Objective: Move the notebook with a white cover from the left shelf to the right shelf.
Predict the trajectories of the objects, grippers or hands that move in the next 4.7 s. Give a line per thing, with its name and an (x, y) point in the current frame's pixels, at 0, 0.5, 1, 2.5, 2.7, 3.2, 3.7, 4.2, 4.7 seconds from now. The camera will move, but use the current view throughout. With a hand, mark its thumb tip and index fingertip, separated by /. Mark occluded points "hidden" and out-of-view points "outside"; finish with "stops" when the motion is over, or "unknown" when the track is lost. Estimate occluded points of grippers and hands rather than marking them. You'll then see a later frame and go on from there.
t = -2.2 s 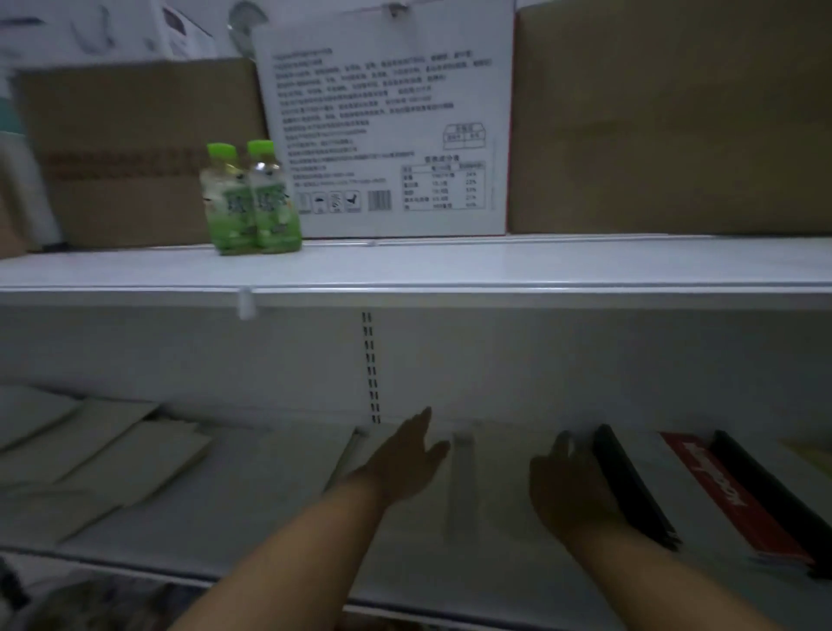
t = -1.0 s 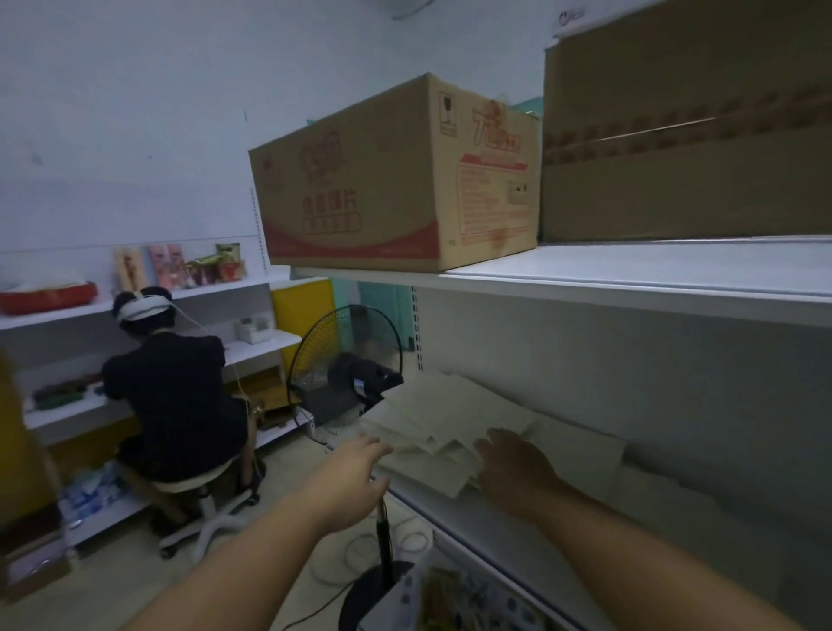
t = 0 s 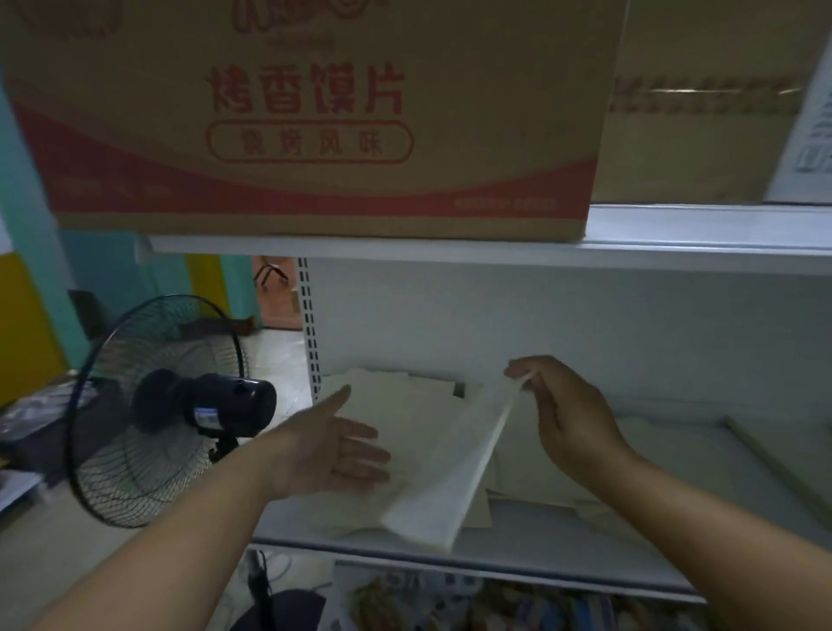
white notebook: (455, 462) (369, 441) (234, 428) hidden hidden hidden hidden hidden hidden
white notebook: (403, 423) (398, 428) (393, 433) (259, 493) (305, 487) outside outside hidden hidden
white notebook: hidden hidden hidden (370, 414) (387, 462) (791, 539) outside outside outside
left hand: (356, 391)/(380, 440) (345, 488)/(339, 439) (208, 467)/(206, 420) (209, 521)/(223, 487) (315, 506)/(323, 470) (824, 579)/(816, 555) outside outside outside
right hand: (539, 373)/(507, 369) (415, 389)/(435, 339) (456, 447)/(438, 427) (402, 437)/(389, 410) (406, 529)/(404, 512) outside outside outside outside

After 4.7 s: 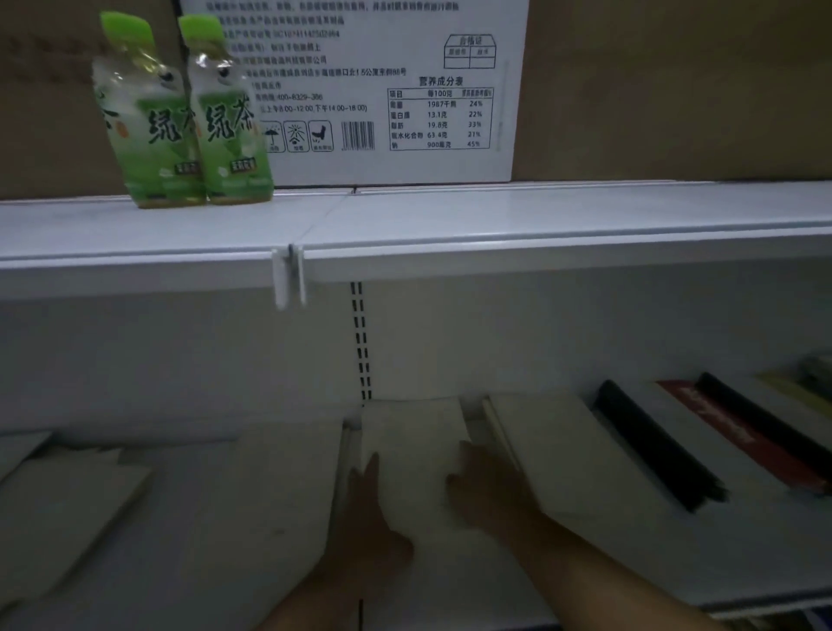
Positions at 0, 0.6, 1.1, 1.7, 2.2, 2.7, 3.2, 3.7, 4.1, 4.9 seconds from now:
white notebook: (419, 466) (418, 461) (439, 461) stops
left hand: (425, 508)/(371, 442) (415, 540)/(371, 446) outside outside outside outside outside outside outside outside
right hand: (451, 476)/(458, 451) (449, 493)/(450, 498) (18, 612)/(2, 546) outside outside outside outside outside outside outside

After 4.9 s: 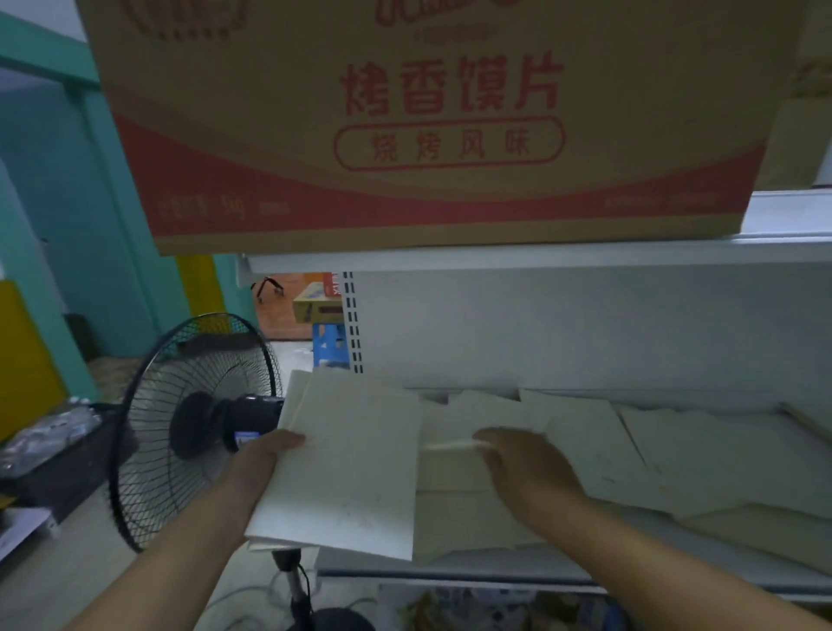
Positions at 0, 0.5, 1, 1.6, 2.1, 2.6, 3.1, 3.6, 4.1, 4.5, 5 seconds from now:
white notebook: (345, 462) (535, 526) hidden hidden hidden hidden hidden hidden hidden hidden hidden
white notebook: (462, 436) (530, 459) outside outside outside outside outside outside stops
white notebook: (728, 462) (728, 462) (728, 462) (728, 462) (728, 462) (728, 462) (728, 462) (728, 462) (788, 420) (647, 476) (497, 473)
white notebook: hidden hidden hidden hidden hidden (613, 447) (613, 447) (613, 447) (613, 447) (601, 445) (587, 442)
right hand: (484, 436)/(472, 430) (594, 486)/(569, 476) outside outside outside outside outside outside/(817, 460) outside/(826, 391) (708, 396)/(694, 398) (602, 423)/(602, 427)

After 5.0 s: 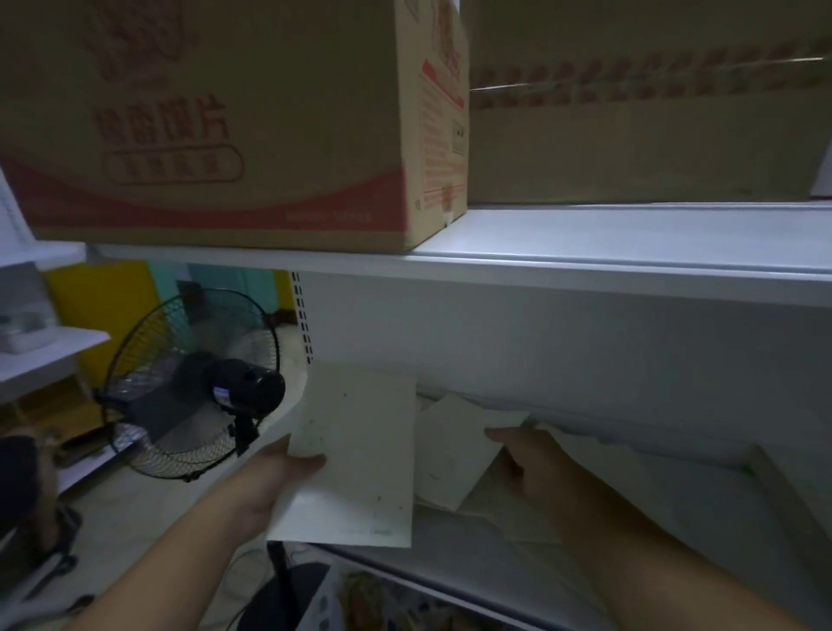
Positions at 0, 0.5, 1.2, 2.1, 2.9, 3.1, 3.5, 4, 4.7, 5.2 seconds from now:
white notebook: (351, 455) (348, 435) (244, 480) hidden hidden hidden hidden hidden hidden hidden
white notebook: (462, 449) (484, 421) (269, 404) (488, 480) outside outside hidden hidden hidden hidden
white notebook: hidden hidden (364, 430) (595, 594) outside outside outside outside outside hidden
left hand: (328, 463)/(332, 437) (332, 427)/(328, 400) (239, 410)/(253, 385) (471, 512)/(511, 454) outside outside outside outside outside (659, 614)/(602, 527)
right hand: (483, 434)/(487, 439) (512, 394)/(500, 387) (358, 437)/(406, 449) (712, 541)/(698, 526) outside outside outside outside outside outside/(743, 549)

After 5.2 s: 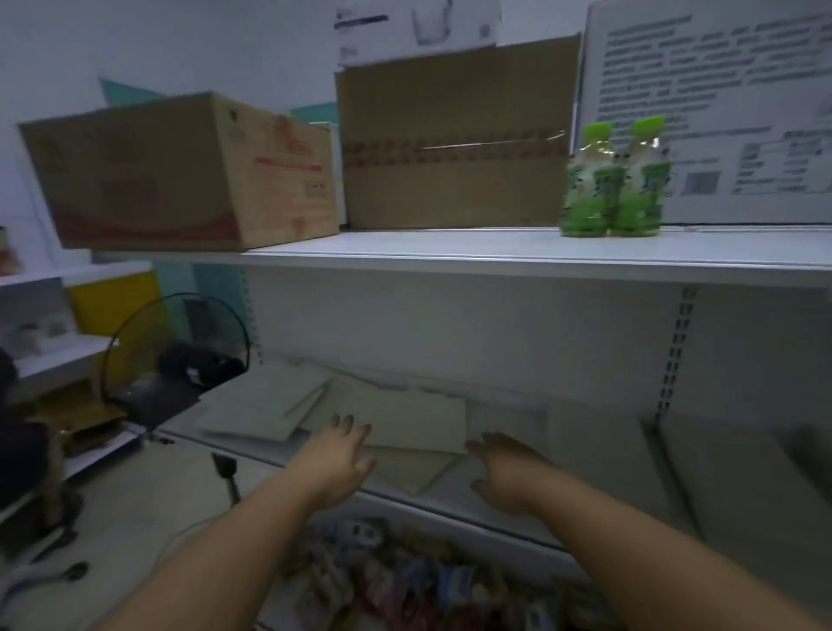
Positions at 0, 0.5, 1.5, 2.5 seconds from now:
white notebook: (266, 394) (266, 394) (213, 365) (208, 359)
left hand: (377, 447)/(371, 413) (283, 444)/(287, 419) (196, 352)/(203, 310) (203, 366)/(210, 346)
right hand: (470, 478)/(464, 433) (355, 417)/(357, 396) (261, 326)/(260, 319) (342, 359)/(325, 363)

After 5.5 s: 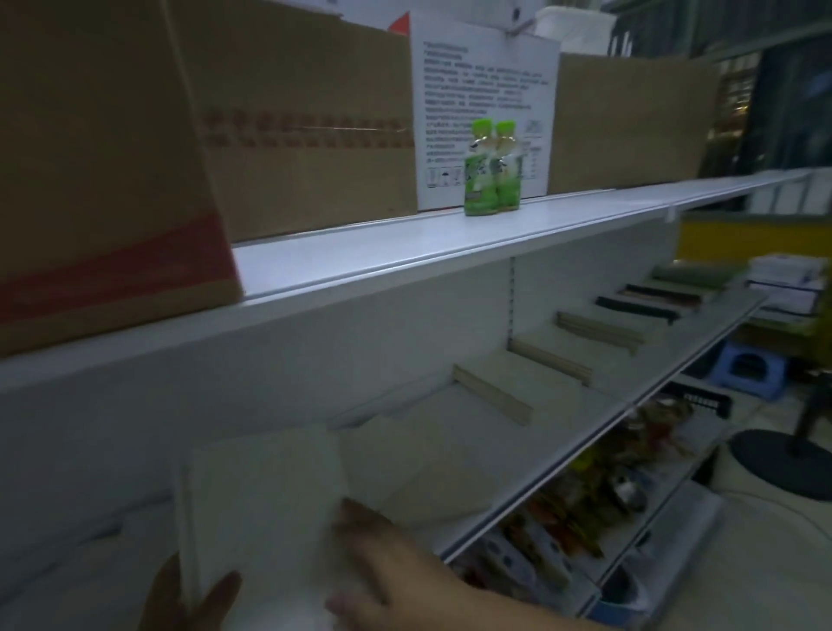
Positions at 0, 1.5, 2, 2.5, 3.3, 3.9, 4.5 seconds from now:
white notebook: (266, 520) (585, 350) (566, 351) (548, 351) hidden hidden hidden
left hand: (260, 563)/(239, 528) (580, 347)/(572, 333) unknown
right hand: (333, 565)/(339, 491) (616, 334)/(601, 312) unknown

